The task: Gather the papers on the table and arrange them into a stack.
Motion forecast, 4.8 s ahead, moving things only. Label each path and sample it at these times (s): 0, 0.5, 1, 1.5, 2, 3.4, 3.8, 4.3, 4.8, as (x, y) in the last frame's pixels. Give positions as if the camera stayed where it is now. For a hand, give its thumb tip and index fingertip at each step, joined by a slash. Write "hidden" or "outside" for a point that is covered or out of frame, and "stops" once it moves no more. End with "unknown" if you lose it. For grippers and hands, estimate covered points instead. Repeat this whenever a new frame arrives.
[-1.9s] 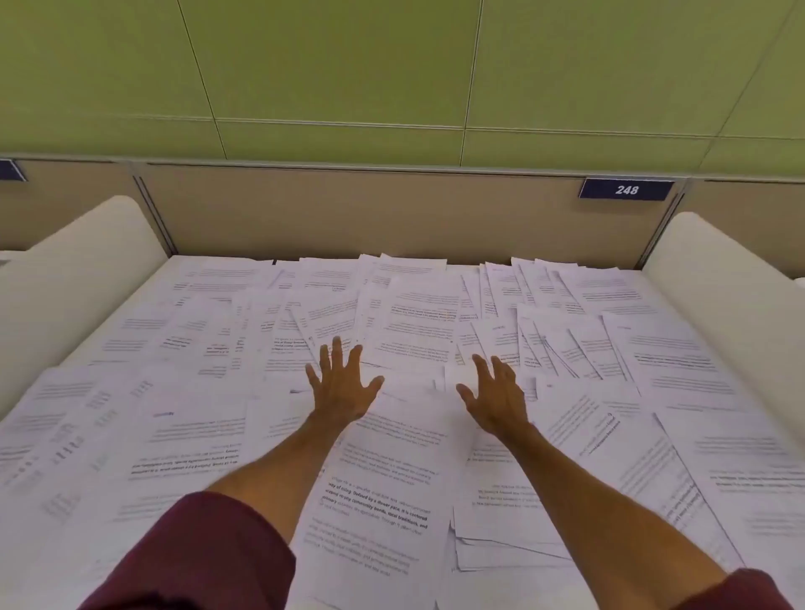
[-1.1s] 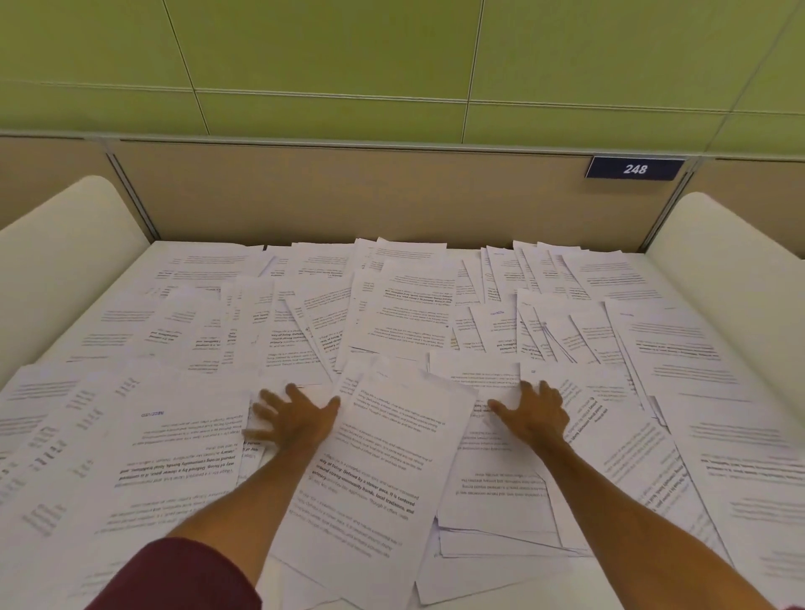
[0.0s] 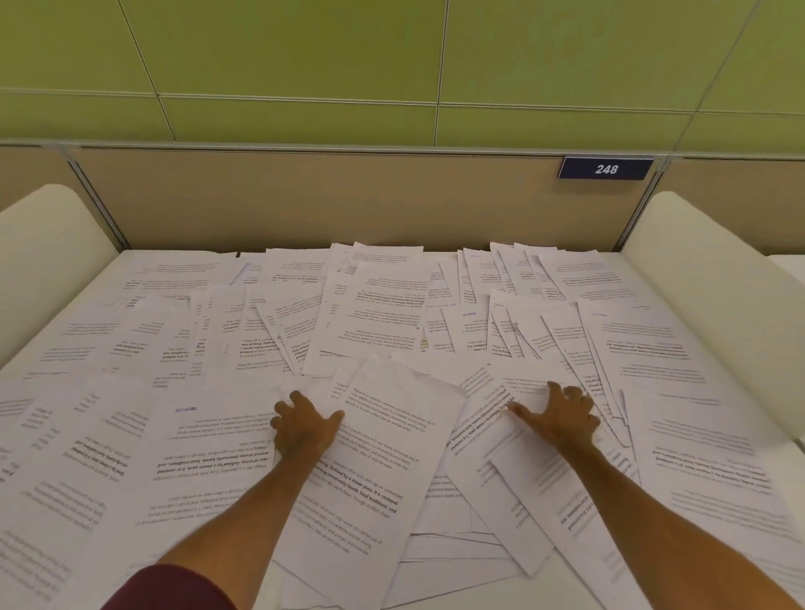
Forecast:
main stack of printed papers: (371, 478) (402, 469) (424, 454) (406, 411) (405, 271) (378, 318) (377, 314) (374, 322) (361, 327)
single printed sheet: (572, 503) (541, 512) (528, 497) stops
left hand: (345, 411)/(291, 397) (371, 415)/(348, 399) (385, 423)/(378, 412) (365, 384)/(364, 360) (347, 254)/(342, 235) (351, 329)/(341, 308) (347, 331)/(341, 310) (344, 347)/(341, 314) (335, 348)/(343, 314)
right hand: (510, 409)/(560, 387) (493, 396)/(534, 381) (475, 396)/(499, 392) (458, 377)/(470, 356) (459, 261)/(466, 243) (429, 329)/(447, 297) (458, 338)/(450, 325) (415, 363)/(443, 310) (405, 338)/(420, 307)

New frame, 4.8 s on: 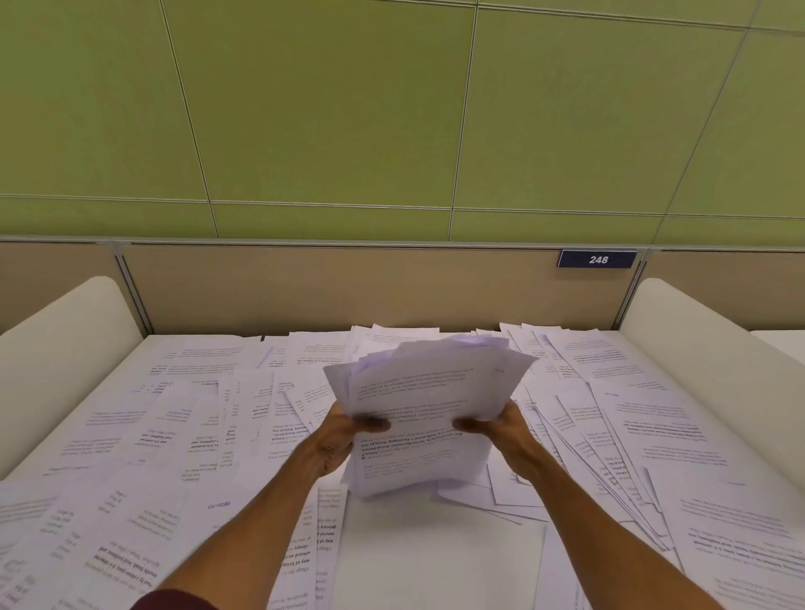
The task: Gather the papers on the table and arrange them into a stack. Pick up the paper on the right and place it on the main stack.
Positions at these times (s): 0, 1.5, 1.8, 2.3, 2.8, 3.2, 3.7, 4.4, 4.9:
main stack of printed papers: (421, 413) (511, 455) (508, 473) (527, 459) (537, 479) (518, 469) (516, 457) (557, 466) (550, 458)
long bunch of overlapping printed sheets: (679, 463) (679, 463) (679, 463) (681, 473) (642, 474) (638, 462) (649, 416) (563, 464) (551, 451)
left hand: (390, 434)/(393, 400) (478, 459)/(478, 433) (480, 474)/(477, 453) (501, 465)/(495, 446) (512, 482)/(502, 459) (489, 471)/(480, 450) (491, 461)/(484, 443) (549, 466)/(522, 442) (532, 469)/(517, 446)
right hand: (455, 422)/(463, 390) (551, 435)/(551, 436) (663, 463)/(680, 462) (701, 491)/(744, 480) (660, 487)/(705, 472) (669, 469)/(690, 456) (688, 425)/(678, 413) (613, 484)/(594, 448) (580, 450)/(587, 441)

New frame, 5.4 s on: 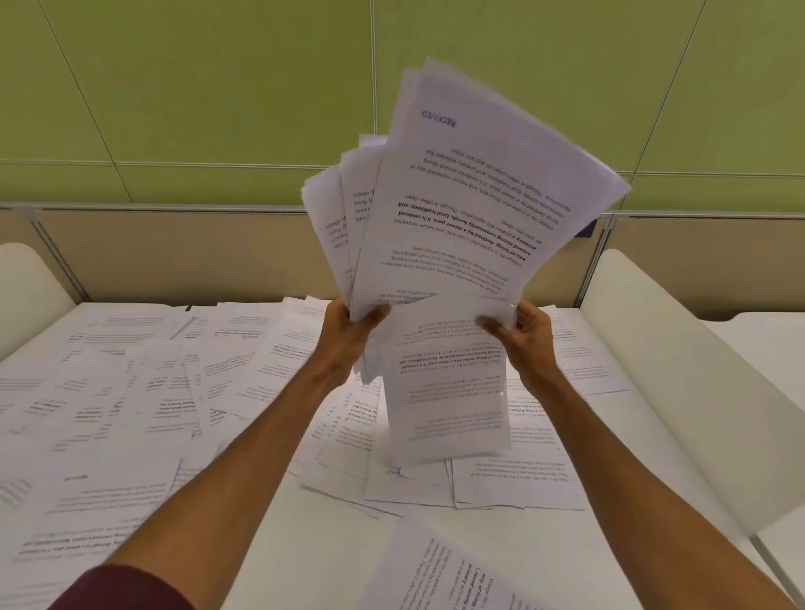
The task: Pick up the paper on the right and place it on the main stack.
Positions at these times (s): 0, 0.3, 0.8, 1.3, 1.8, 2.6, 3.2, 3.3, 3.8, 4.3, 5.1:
main stack of printed papers: (440, 270) (439, 323) (445, 360) (462, 268) (452, 327) (448, 347) (410, 406) (380, 436) (371, 459) (349, 446) (296, 450)
thin bunch of printed sheets: (528, 453) (528, 453) (528, 453) (528, 453) (528, 453) (528, 453) (528, 453) (515, 432) (488, 433) (442, 432) (169, 371)
left hand: (389, 308)/(389, 294) (407, 320)/(394, 309) (400, 364)/(385, 347) (408, 278)/(402, 279) (402, 328)/(389, 319) (418, 347)/(398, 332) (366, 421)/(366, 393) (341, 446)/(339, 419) (331, 469)/(326, 438) (306, 451)/(302, 420) (254, 447)/(263, 421)
right hand: (479, 322)/(485, 306) (471, 339)/(481, 324) (475, 354)/(482, 338) (497, 281)/(514, 271) (480, 348)/(493, 336) (471, 340)/(494, 331) (496, 402)/(515, 397) (515, 432)/(552, 422) (491, 464)/(541, 442) (487, 469)/(525, 450) (386, 417)/(398, 402)

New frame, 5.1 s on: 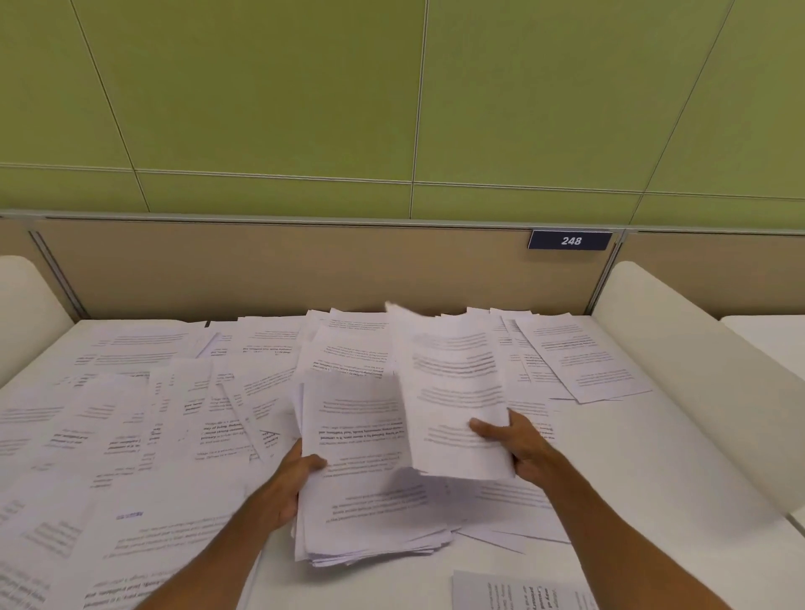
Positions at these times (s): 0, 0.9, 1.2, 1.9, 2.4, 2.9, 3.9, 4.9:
main stack of printed papers: (365, 468) (366, 478) (370, 451) (333, 473) (334, 472) (333, 461) (354, 464) (315, 455)
thin bunch of printed sheets: (453, 396) (364, 434) hidden hidden hidden hidden hidden hidden
bunch of printed sheets with blue stamp: (518, 497) (518, 497) (498, 444) (465, 440) (451, 442) (467, 392) (357, 456) hidden
small bunch of printed sheets: hidden hidden (367, 411) (367, 411) (367, 411) (367, 411) (409, 425) (407, 377)
left hand: (324, 467)/(324, 439) (295, 420)/(331, 433) (322, 461)/(321, 436) (276, 480)/(276, 450) (280, 481)/(278, 451) (278, 476)/(278, 448) (296, 473)/(295, 442) (263, 466)/(264, 435)
right hand: (469, 428)/(469, 412) (409, 463)/(423, 437) (461, 439)/(495, 422) (463, 486)/(513, 468) (457, 489)/(507, 477) (496, 438)/(501, 417) (436, 450)/(470, 442) (476, 406)/(486, 391)

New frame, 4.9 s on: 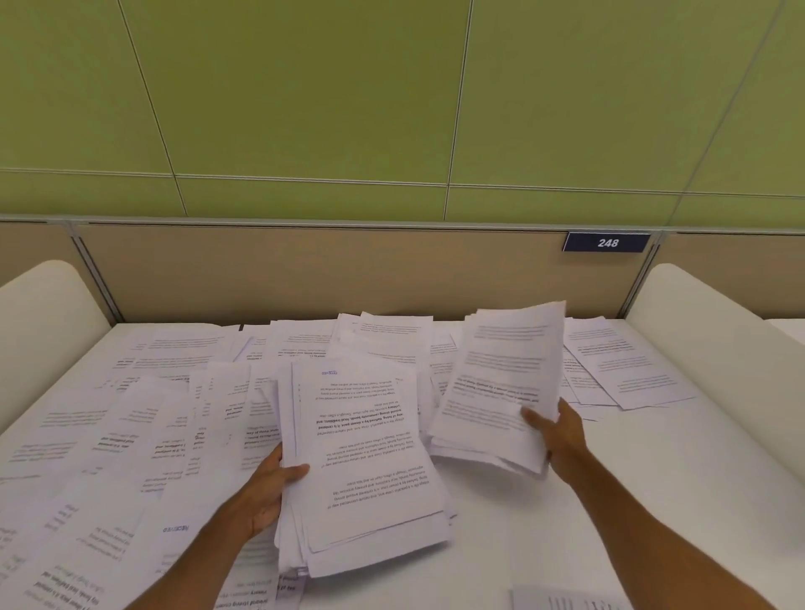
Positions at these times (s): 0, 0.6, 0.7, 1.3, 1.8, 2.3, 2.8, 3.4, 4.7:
main stack of printed papers: (362, 462) (495, 474) (497, 465) (473, 389) (541, 390) (539, 391) (536, 389) (538, 400) (564, 399)
small bunch of printed sheets: (501, 387) (562, 413) (579, 403) hidden hidden hidden hidden hidden hidden
fanned bunch of printed sheets: (597, 365) (597, 365) (597, 365) (616, 351) (618, 340) (614, 342) (614, 342) (625, 319) (597, 375)
curled printed sheet: hidden hidden hidden hidden (567, 341) (576, 347) (575, 349) hidden (605, 338)
left hand: (312, 472)/(309, 440) (446, 448)/(453, 441) (446, 434)/(455, 437) (446, 394)/(439, 375) (510, 380)/(498, 372) (512, 381)/(482, 365) (509, 380)/(494, 366) (517, 388)/(503, 380) (539, 398)/(507, 393)
right hand: (526, 413)/(535, 398) (528, 463)/(536, 441) (529, 463)/(532, 443) (621, 379)/(642, 378) (613, 376)/(632, 371) (593, 373)/(628, 367) (601, 367)/(612, 363) (625, 351)/(622, 340) (599, 387)/(597, 389)

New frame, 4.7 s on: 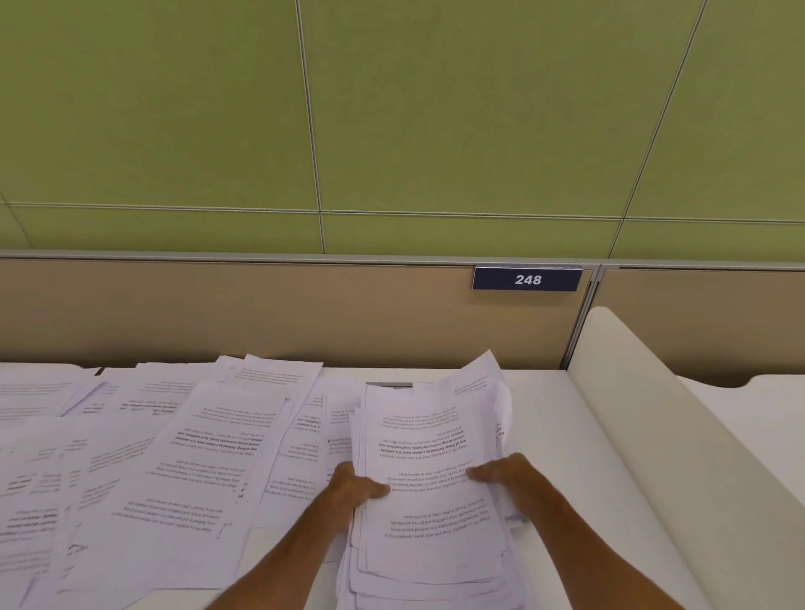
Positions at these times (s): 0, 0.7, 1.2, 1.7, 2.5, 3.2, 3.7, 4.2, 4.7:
main stack of printed papers: (428, 491) (421, 498) (413, 498) (418, 504) (409, 525) (435, 464) (459, 377) (458, 428) (466, 367)
curled printed sheet: (493, 409) (495, 425) (494, 437) (505, 456) (462, 446) (435, 451) hidden hidden hidden
left hand: (392, 489)/(367, 474) (361, 493)/(324, 478) (359, 501)/(339, 491) (362, 516)/(354, 488) (348, 457)/(373, 474) (380, 500)/(380, 468) (410, 382)/(391, 359) (416, 425)/(407, 397) (436, 374)/(416, 375)
right hand: (469, 480)/(475, 479) (470, 501)/(480, 497) (471, 452)/(467, 481) (527, 464)/(525, 457) (507, 463)/(503, 454) (478, 464)/(492, 443) (499, 387)/(519, 365) (490, 424)/(503, 391) (478, 369)/(507, 352)

